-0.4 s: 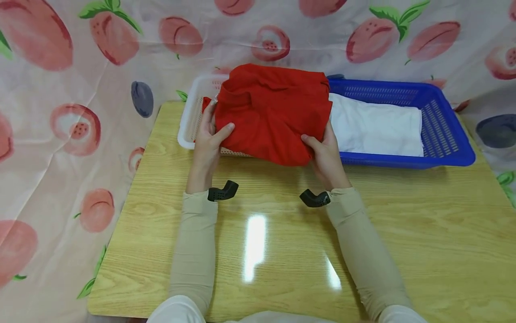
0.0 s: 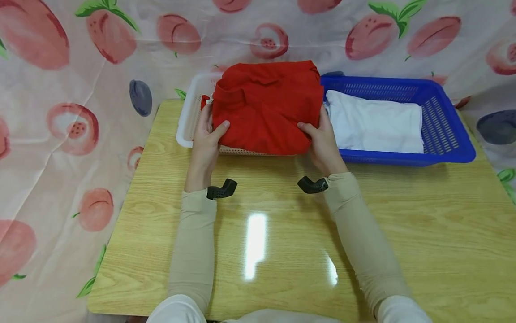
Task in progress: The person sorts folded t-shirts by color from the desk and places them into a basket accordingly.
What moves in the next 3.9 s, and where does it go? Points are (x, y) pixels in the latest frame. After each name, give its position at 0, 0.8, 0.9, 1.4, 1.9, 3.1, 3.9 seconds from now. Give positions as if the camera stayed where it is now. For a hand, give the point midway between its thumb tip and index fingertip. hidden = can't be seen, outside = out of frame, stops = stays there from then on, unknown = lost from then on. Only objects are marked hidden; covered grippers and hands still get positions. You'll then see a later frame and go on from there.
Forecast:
folded red t-shirt: (268, 107) (259, 100) (259, 100) (259, 102) (257, 104) (255, 109) (252, 112)
left hand: (224, 109) (219, 109) (219, 109) (223, 106) (221, 99) (228, 108) (223, 108)
right hand: (306, 109) (297, 97) (297, 97) (292, 98) (290, 98) (290, 113) (283, 115)

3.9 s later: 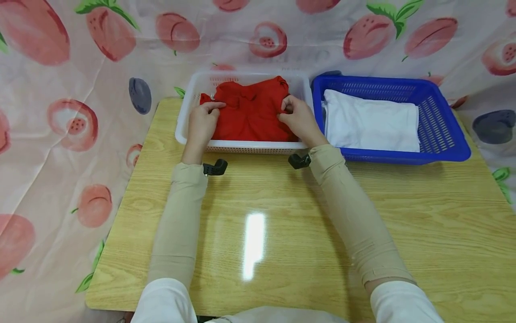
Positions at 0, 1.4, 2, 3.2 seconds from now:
left hand: (222, 106) (226, 110) (224, 114) (226, 116)
right hand: (282, 114) (278, 113) (278, 107) (271, 121)

